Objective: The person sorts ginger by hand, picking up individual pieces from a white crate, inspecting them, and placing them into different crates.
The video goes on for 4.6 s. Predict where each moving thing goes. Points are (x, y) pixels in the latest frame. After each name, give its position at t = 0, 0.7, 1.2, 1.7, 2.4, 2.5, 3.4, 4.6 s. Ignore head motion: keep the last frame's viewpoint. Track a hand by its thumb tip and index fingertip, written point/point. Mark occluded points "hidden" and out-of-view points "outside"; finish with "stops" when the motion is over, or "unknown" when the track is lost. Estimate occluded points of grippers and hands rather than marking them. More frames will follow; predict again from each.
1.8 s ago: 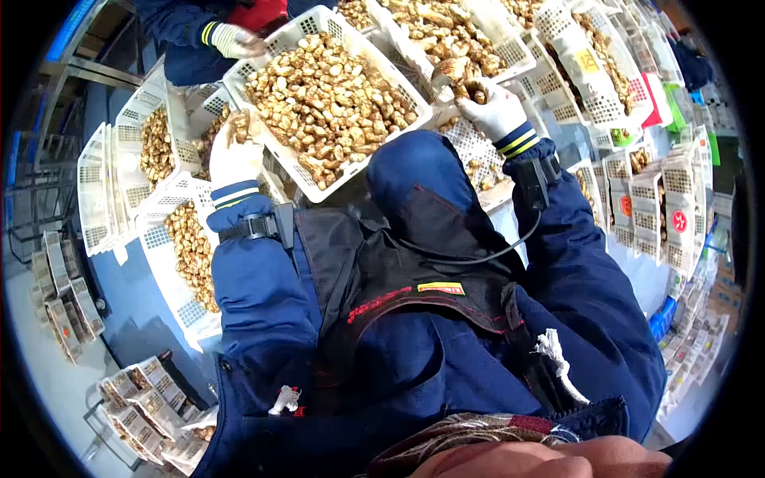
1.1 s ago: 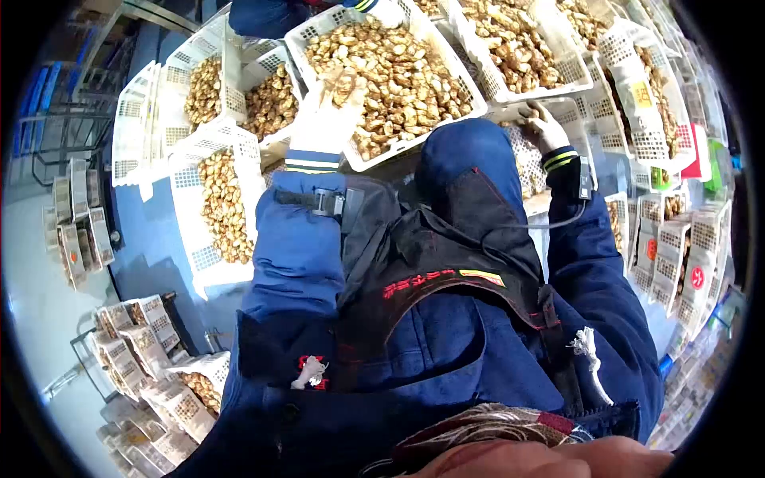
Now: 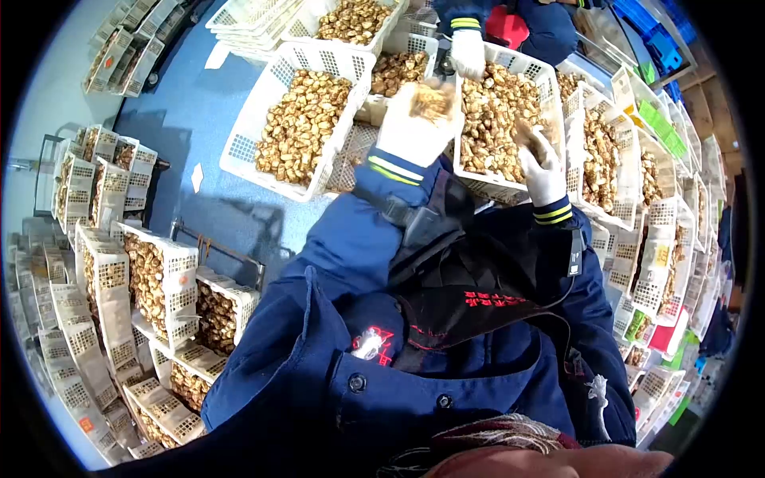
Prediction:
handful of ginger pieces: (432, 102) (346, 119) hidden hidden hidden hidden hidden hidden
handful of ginger pieces: hidden hidden hidden (470, 69) (475, 85) (479, 82) (458, 62) (506, 85)
left hand: (410, 89)/(430, 87) (334, 105)/(344, 103) (442, 45)/(452, 42) (469, 79)/(474, 68) (466, 68)/(475, 67) (485, 87)/(479, 66) (454, 51)/(462, 53) (497, 93)/(502, 77)
right hand: (521, 149)/(521, 126) (502, 154)/(500, 142) (502, 179)/(501, 170) (498, 136)/(510, 122) (509, 109)/(503, 107) (503, 93)/(496, 90) (498, 120)/(505, 117) (503, 95)/(512, 82)

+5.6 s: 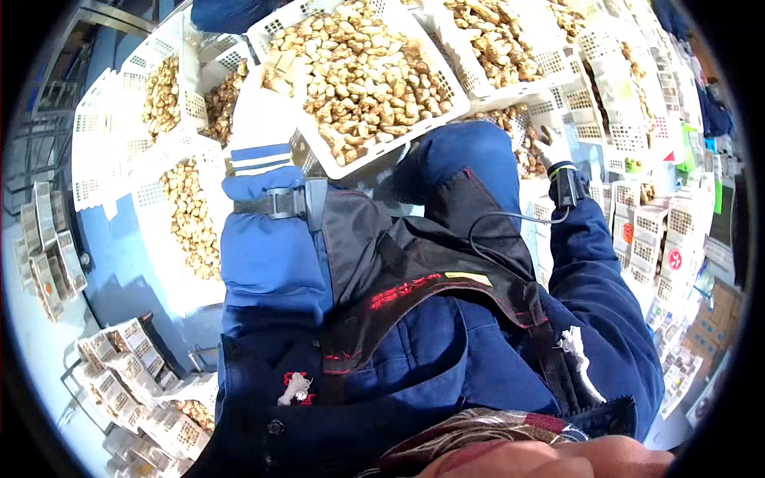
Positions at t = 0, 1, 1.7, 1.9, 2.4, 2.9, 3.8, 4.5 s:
handful of ginger pieces: (281, 74) (269, 71) (274, 69) (275, 67) (325, 66) (310, 76) hidden hidden
small brown ginger piece: hidden hidden hidden (387, 81) (334, 55) hidden hidden hidden
left hand: (290, 75)/(288, 65) (244, 68)/(257, 56) (250, 64)/(261, 51) (249, 65)/(262, 52) (347, 87)/(316, 52) (285, 67)/(306, 54) (171, 78)/(169, 76) (262, 68)/(259, 54)
right hand: (534, 134)/(539, 122) (386, 74)/(388, 59) (390, 88)/(386, 78) (384, 83)/(381, 68) (338, 42)/(323, 28) (318, 82)/(303, 57) (386, 65)/(381, 51) (359, 93)/(353, 72)

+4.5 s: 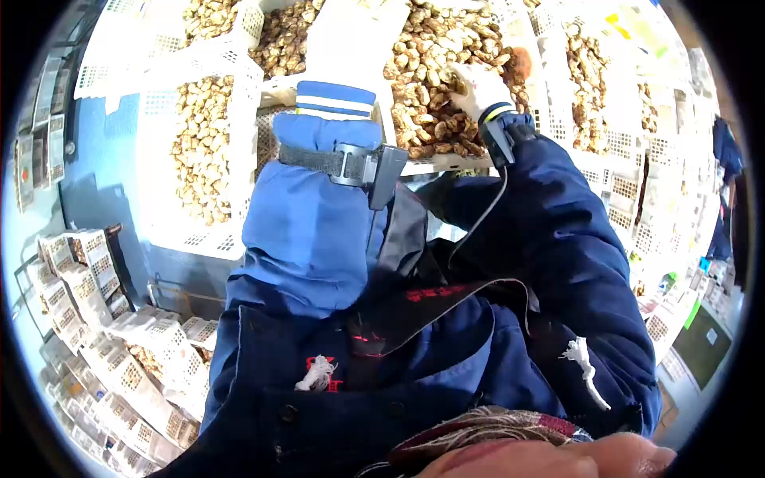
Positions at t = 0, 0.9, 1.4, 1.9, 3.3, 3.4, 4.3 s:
left hand: (390, 15)/outside outside outside (429, 43)/(445, 16) (158, 100)/(160, 97) (178, 91)/(167, 84) (316, 11)/outside
right hand: (454, 92)/(456, 66) (429, 80)/(438, 65) (449, 51)/(457, 33) (473, 54)/(453, 52) (541, 43)/(534, 9) (527, 50)/(528, 22) (452, 76)/(453, 56)

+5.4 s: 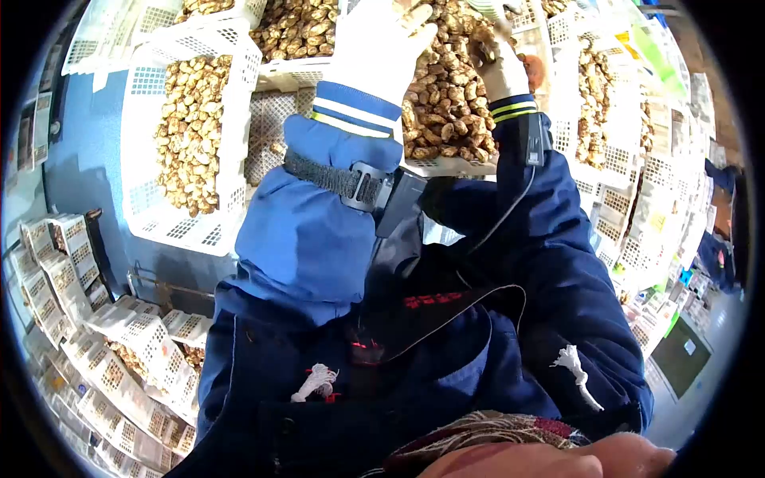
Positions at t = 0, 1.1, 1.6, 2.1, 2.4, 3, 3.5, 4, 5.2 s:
handful of ginger pieces: (412, 17) (386, 6) (421, 1) (515, 90) (516, 96) (518, 107) (484, 72) (478, 57) (522, 85)
small brown ginger piece: hidden (458, 26) (480, 51) (565, 107) (577, 102) (554, 87) (559, 85) hidden hidden
left hand: (408, 12)/outside outside (466, 16)/outside (528, 102)/(527, 58) (522, 124)/(559, 104) (512, 89)/(533, 62) (508, 98)/(473, 32) (507, 75)/(492, 38) (543, 104)/(532, 63)
right hand: (484, 36)/(476, 30) (449, 28)/(455, 14) (496, 36)/(477, 30) (590, 97)/(586, 66) (590, 101)/(591, 72) (571, 92)/(563, 64) (568, 79)/(548, 61) (595, 220)/(594, 210) (606, 119)/(594, 93)

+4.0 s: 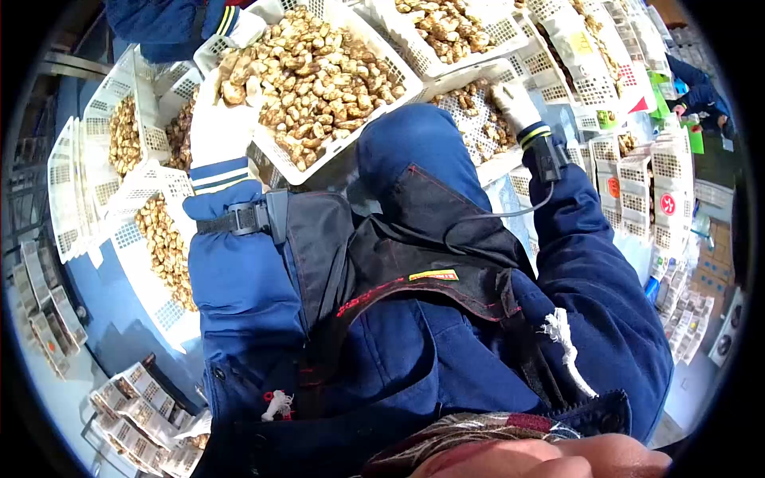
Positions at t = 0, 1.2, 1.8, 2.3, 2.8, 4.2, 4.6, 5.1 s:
handful of ginger pieces: (235, 86) (264, 73) (260, 68) (228, 83) (138, 230) hidden hidden hidden
small brown ginger piece: hidden hidden hidden hidden hidden (339, 53) (354, 37) hidden
left hand: (255, 78)/(239, 66) (277, 69)/(265, 53) (279, 78)/(279, 57) (213, 85)/(234, 61) (137, 213)/(132, 207) (199, 92)/(204, 80) (192, 85)/(200, 71) (218, 75)/(218, 64)
right hand: (490, 88)/(492, 82) (317, 25)/(304, 21) (370, 30)/outside (264, 50)/(258, 17) (263, 45)/(251, 23) (332, 60)/(334, 43) (345, 20)/(339, 17) (471, 64)/(466, 47)

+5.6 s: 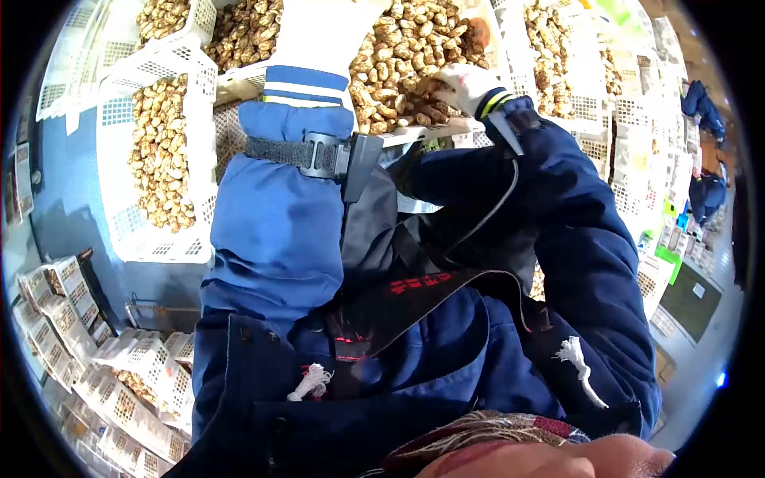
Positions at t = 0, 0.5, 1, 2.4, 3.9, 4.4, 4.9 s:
knobby ginger piece: (430, 86) (457, 52) (455, 52) hidden hidden hidden hidden
left hand: outside (429, 38)/(439, 23) (427, 36)/(434, 20) outside (388, 21)/outside (404, 31)/(437, 9) outside
right hand: (438, 89)/(436, 73) (477, 42)/(438, 41) (477, 46)/(440, 53) (471, 67)/(472, 58) (459, 104)/(453, 87) (462, 17)/outside (459, 54)/(454, 48)

